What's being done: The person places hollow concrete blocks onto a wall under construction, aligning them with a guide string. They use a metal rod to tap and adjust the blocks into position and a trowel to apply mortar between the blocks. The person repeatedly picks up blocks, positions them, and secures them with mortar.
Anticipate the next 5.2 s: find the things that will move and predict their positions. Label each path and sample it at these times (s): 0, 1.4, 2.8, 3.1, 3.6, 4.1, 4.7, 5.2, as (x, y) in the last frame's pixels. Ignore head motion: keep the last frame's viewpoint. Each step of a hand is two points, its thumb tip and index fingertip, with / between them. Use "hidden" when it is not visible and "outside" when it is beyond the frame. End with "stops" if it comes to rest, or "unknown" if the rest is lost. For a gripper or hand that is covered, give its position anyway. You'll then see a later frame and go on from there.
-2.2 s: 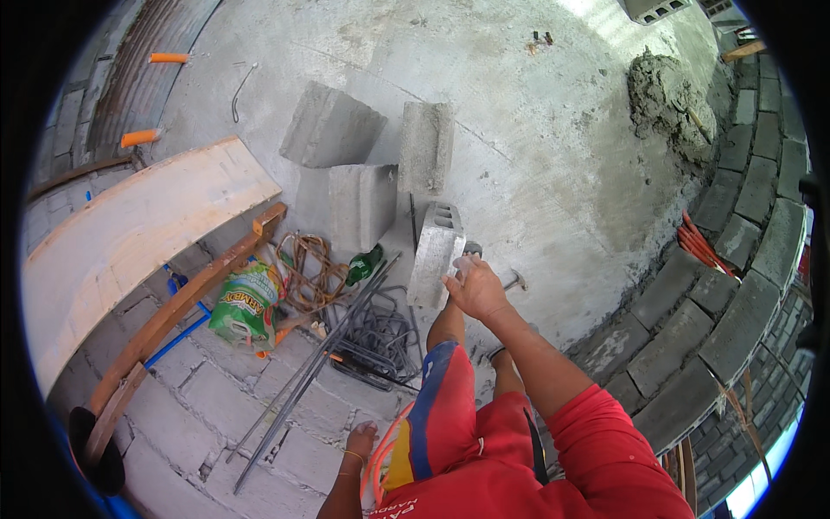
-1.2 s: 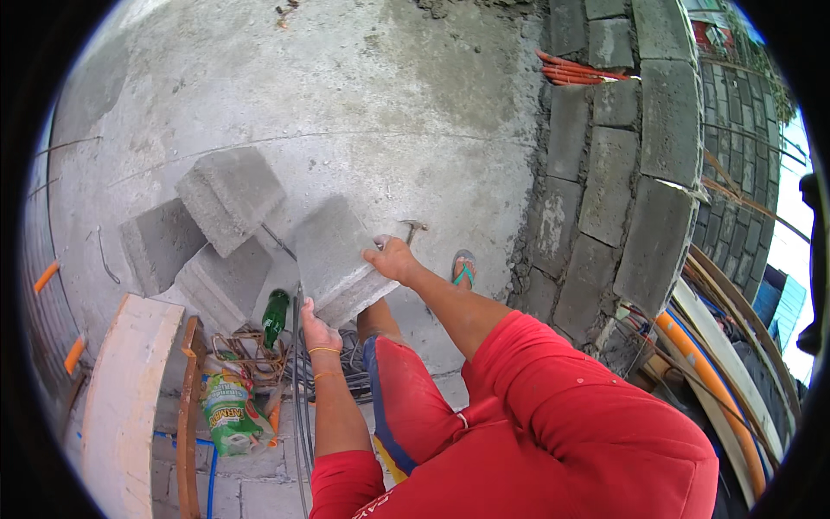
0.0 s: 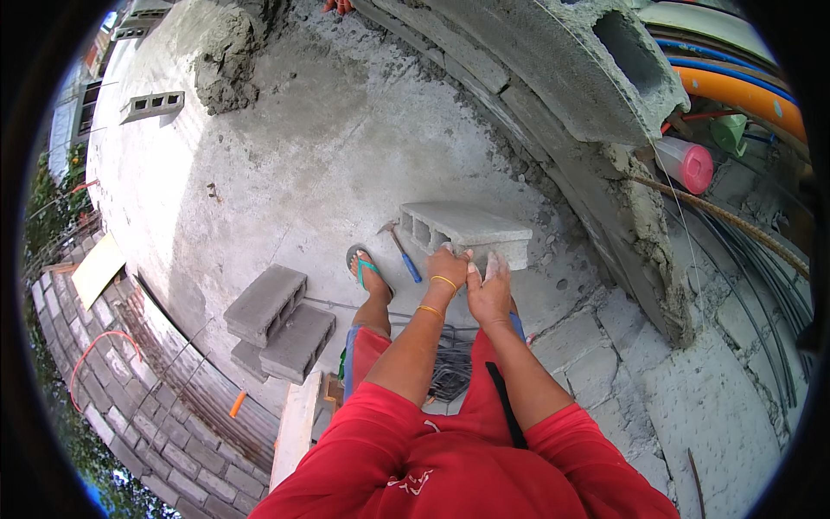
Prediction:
gray hollow concrete block: (464, 234) (442, 312) hidden hidden hidden hidden hidden (786, 321)
left hand: (469, 253)/(450, 252) (339, 255)/(324, 226) unknown
right hand: (472, 266)/(497, 254) (520, 385)/(533, 380) outside unknown

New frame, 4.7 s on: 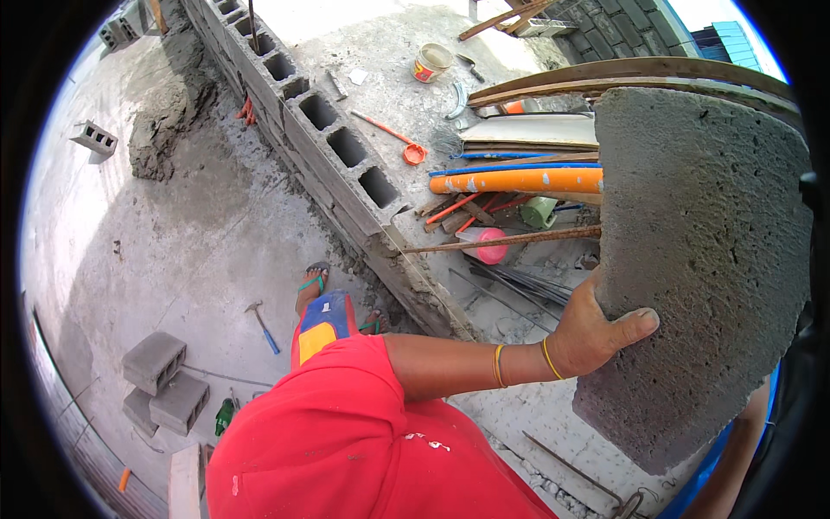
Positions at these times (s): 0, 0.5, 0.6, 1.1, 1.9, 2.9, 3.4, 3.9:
gray hollow concrete block: (694, 266) (506, 293) (494, 293) (453, 288) (445, 284) (444, 279) (441, 284) (440, 284)
left hand: (651, 323)/(642, 268) (475, 301)/(472, 281) (470, 309)/(459, 293) (448, 337)/(441, 315) (416, 242)/(369, 229) stops
right hand: (738, 354)/(735, 340) (549, 313)/(541, 301) (535, 311)/(527, 300) (483, 296)/(480, 286) (465, 288)/(463, 279) (485, 316)/(485, 304) (479, 318)/(480, 306) (475, 317)/(483, 302)

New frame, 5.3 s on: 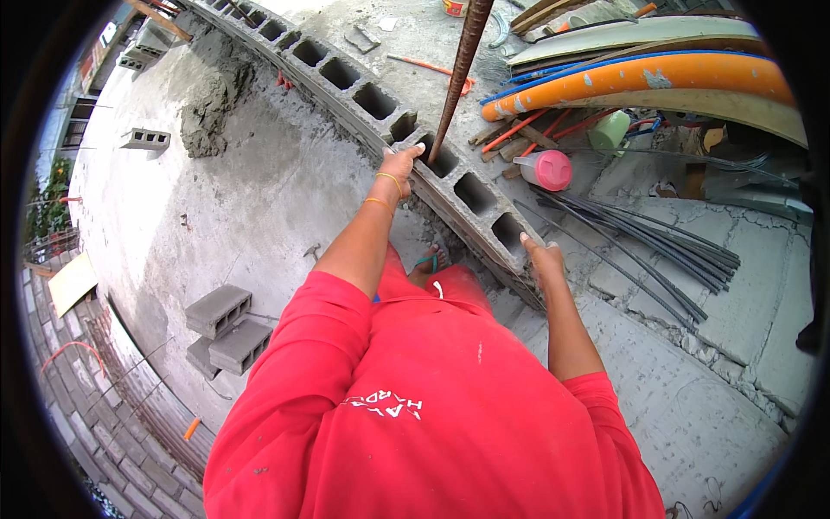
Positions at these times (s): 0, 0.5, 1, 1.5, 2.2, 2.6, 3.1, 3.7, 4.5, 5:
gray hollow concrete block: (469, 197) (466, 197) (464, 197) (483, 204) (462, 201) (460, 197) (465, 192) (466, 184) (450, 180) (469, 197)
left hand: (418, 148)/(397, 149) (421, 152)/(407, 150) (392, 135)/(388, 144) (393, 172)/(402, 184) (404, 155)/(401, 157) (414, 151)/(417, 156) (405, 125)/(410, 102) (418, 117)/(423, 108) (410, 133)/(425, 116) (418, 142)/(427, 122)
right hand: (519, 238)/(535, 241) (509, 249)/(515, 256) (508, 247)/(515, 254) (517, 251)/(520, 257) (509, 253)/(514, 263) (513, 251)/(518, 264) (576, 255)/(557, 270) (572, 237)/(576, 233) (490, 201)/(477, 195) (463, 207)/(449, 222)

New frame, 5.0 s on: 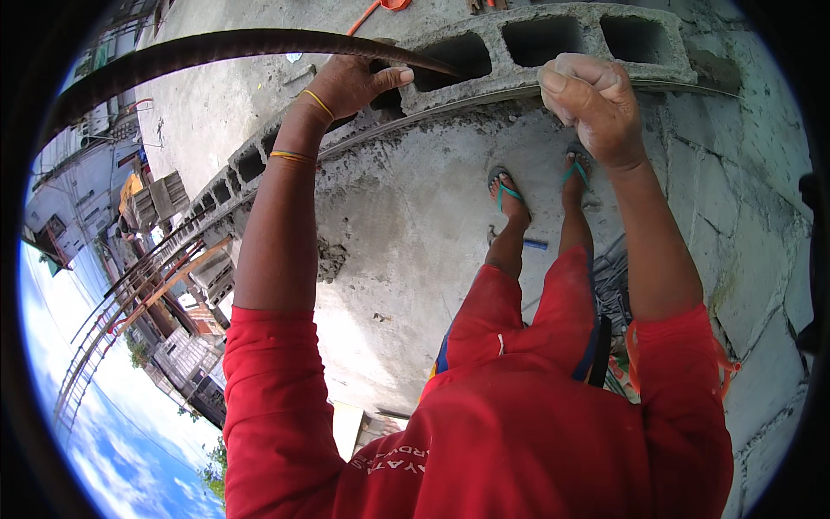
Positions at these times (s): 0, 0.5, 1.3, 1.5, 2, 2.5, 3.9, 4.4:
left hand: (415, 77)/(396, 52) (416, 67)/(384, 59) (390, 183)/(361, 163) (432, 221)/(421, 211) (472, 162)/(457, 157) (526, 334)/(529, 334) (446, 364)/(452, 368) (461, 357)/(464, 358)
right hand: (554, 75)/(565, 110) (588, 162)/(573, 161) (639, 152)/(638, 159) (677, 52)/(685, 60) (661, 43)/(677, 53) (648, 144)/(652, 148) (503, 298)/(507, 284) (503, 304)/(513, 292)

